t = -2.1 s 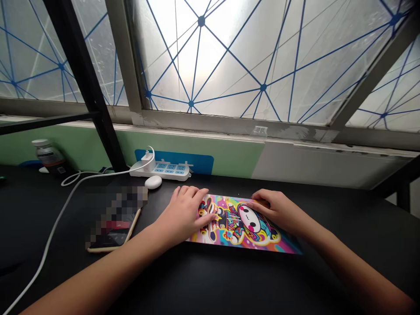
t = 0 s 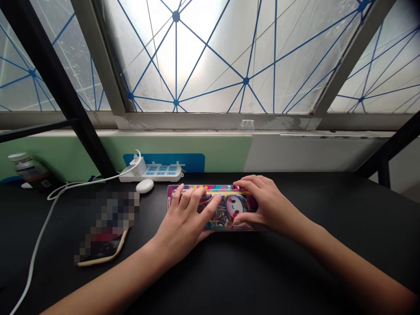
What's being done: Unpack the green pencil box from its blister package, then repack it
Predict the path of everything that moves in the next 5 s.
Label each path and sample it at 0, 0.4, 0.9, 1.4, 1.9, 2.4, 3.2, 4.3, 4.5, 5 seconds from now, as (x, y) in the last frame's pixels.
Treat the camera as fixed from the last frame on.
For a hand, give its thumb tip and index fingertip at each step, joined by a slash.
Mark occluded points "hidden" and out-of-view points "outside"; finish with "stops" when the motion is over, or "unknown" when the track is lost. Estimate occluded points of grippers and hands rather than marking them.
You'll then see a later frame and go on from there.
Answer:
green cartoon pencil box: (217, 213) (217, 213) (222, 211) hidden hidden hidden (205, 198) stops
colorful printed backing card: (218, 188) (218, 188) (224, 201) (220, 206) (220, 209) (231, 209) (276, 210) (279, 215) (279, 216) (214, 239)
clear plastic blister tray: (217, 211) (217, 211) (222, 210) hidden hidden hidden (213, 209) (204, 201) (207, 197) (210, 199)
left hand: (210, 223)/(218, 195) (213, 227)/(221, 197) (207, 213)/(216, 200) (206, 221)/(214, 212) (217, 233)/(210, 200) (218, 228)/(205, 197) (218, 228)/(206, 197) (199, 206)/(193, 194) (197, 204)/(195, 192) (196, 203)/(196, 191)
right hand: (233, 221)/(234, 188) (235, 220)/(235, 188) (237, 214)/(235, 208) (227, 227)/(216, 208) (222, 238)/(215, 208) (246, 212)/(243, 202) (231, 243)/(218, 199) unknown

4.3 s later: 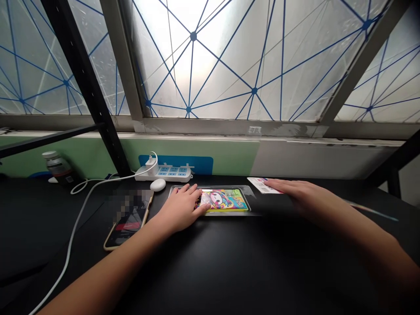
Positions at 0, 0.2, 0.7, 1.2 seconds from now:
colorful printed backing card: (284, 215) (284, 216) (223, 235) (220, 235)

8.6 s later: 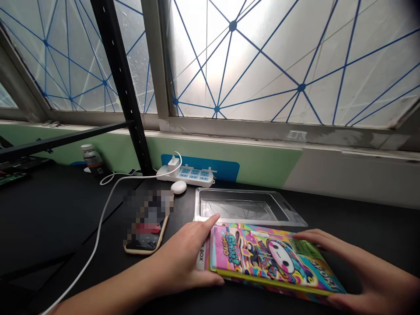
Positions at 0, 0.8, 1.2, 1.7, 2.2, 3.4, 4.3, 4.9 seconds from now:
green cartoon pencil box: (269, 260) (247, 205) (239, 208) (245, 207) (239, 215) stops
colorful printed backing card: (262, 262) (262, 262) (262, 262) (255, 261) (262, 272) (333, 265) (354, 253) (357, 252)
clear plastic blister tray: (245, 207) (245, 207) (245, 207) (251, 210) (238, 210) (235, 214) (239, 219) (241, 219)
left hand: (219, 290)/(218, 215) (226, 208)/(215, 187) (229, 210)/(214, 189) (250, 221)/(238, 200) (236, 207)/(226, 202) (239, 208)/(227, 205) (242, 217)/(234, 202) (242, 217)/(234, 202)

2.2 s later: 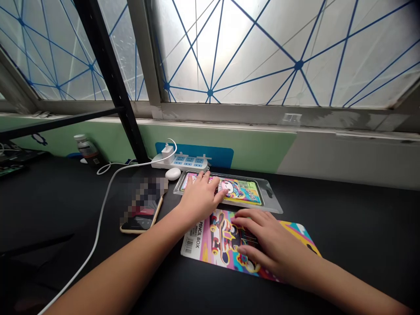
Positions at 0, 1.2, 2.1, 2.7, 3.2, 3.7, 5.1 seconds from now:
green cartoon pencil box: (223, 188) (223, 188) (223, 188) (223, 188) (223, 188) (242, 207) hidden
colorful printed backing card: (247, 244) (312, 237) (334, 226) (337, 225) (327, 231) (333, 233) (257, 213)
clear plastic blister tray: (227, 191) (224, 194) (227, 200) (230, 200) (234, 205) (252, 213) hidden
left hand: (226, 189)/(218, 186) (228, 189)/(219, 188) (232, 198)/(225, 186) (232, 198)/(225, 185) (242, 208)/(232, 191) (227, 173)/(230, 175) (240, 203)/(235, 186)
right hand: (239, 248)/(231, 225) (285, 201)/(293, 209) (281, 191)/(301, 206) (283, 202)/(286, 198) (272, 202)/(276, 199) (276, 206)/(282, 204) (273, 201)/(271, 195)

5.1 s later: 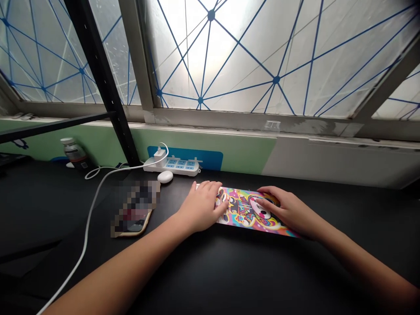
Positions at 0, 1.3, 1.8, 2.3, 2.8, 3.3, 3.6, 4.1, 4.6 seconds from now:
green cartoon pencil box: hidden (225, 209) (226, 209) (233, 203) (236, 203) (241, 209) hidden hidden hidden
colorful printed backing card: (243, 210) (233, 227) (233, 228) (238, 184) (236, 183) (241, 200) (238, 205) (236, 207) (262, 210)
clear plastic blister tray: hidden (226, 210) (227, 210) (234, 203) (235, 202) (239, 209) hidden hidden hidden
left hand: (228, 202)/(224, 187) (237, 219)/(222, 196) (235, 221)/(222, 193) (236, 224)/(230, 181) (229, 204)/(221, 176) (227, 215)/(224, 203) (236, 228)/(225, 208) (234, 228)/(225, 191) (235, 220)/(229, 186)
right hand: (257, 199)/(256, 194) (256, 224)/(239, 206) (249, 232)/(240, 206) (253, 222)/(255, 189) (253, 222)/(260, 191) (254, 216)/(250, 207) (247, 223)/(236, 209) (253, 240)/(237, 207) (247, 235)/(239, 205)

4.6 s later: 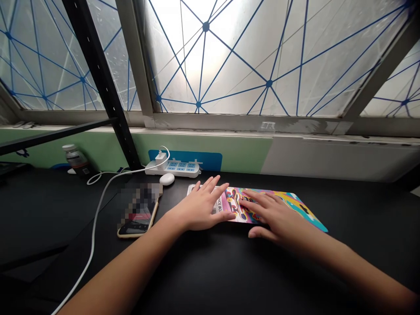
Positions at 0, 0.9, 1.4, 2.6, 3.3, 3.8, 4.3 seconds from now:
colorful printed backing card: (261, 207) (281, 211) (315, 221) (237, 240) (231, 240) stops
clear plastic blister tray: hidden (210, 200) (217, 201) (222, 196) (226, 198) (229, 208) (229, 208)
left hand: (236, 217)/(229, 185) (230, 210)/(223, 190) (227, 208)/(221, 190) (222, 199)/(219, 186) (222, 200)/(219, 187) (218, 194)/(217, 185) (218, 197)/(214, 185)
right hand: (248, 232)/(239, 203) (242, 230)/(231, 200) (283, 227)/(268, 207) (196, 260)/(187, 239) (196, 264)/(191, 243) (235, 196)/(234, 195) (238, 203)/(239, 189)

